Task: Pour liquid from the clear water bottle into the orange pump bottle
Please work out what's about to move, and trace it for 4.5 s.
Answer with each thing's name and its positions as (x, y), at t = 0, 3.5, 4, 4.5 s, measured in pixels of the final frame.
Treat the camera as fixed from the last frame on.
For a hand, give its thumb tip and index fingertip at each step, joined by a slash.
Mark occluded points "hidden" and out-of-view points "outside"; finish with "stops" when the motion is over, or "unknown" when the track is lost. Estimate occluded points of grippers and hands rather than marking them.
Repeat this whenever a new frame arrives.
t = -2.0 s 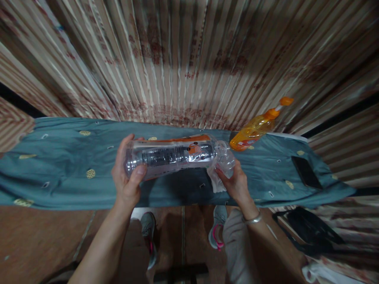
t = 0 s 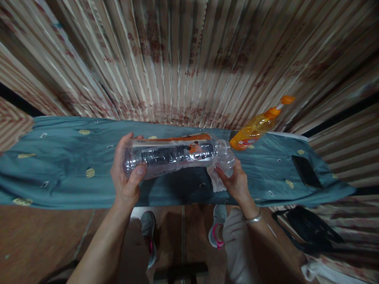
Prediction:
large clear water bottle with orange label: (171, 155) (182, 155) (182, 153) (178, 153)
left hand: (146, 168)/(131, 135) (154, 163)/(146, 140) (153, 157)/(149, 137) (150, 156)/(143, 135)

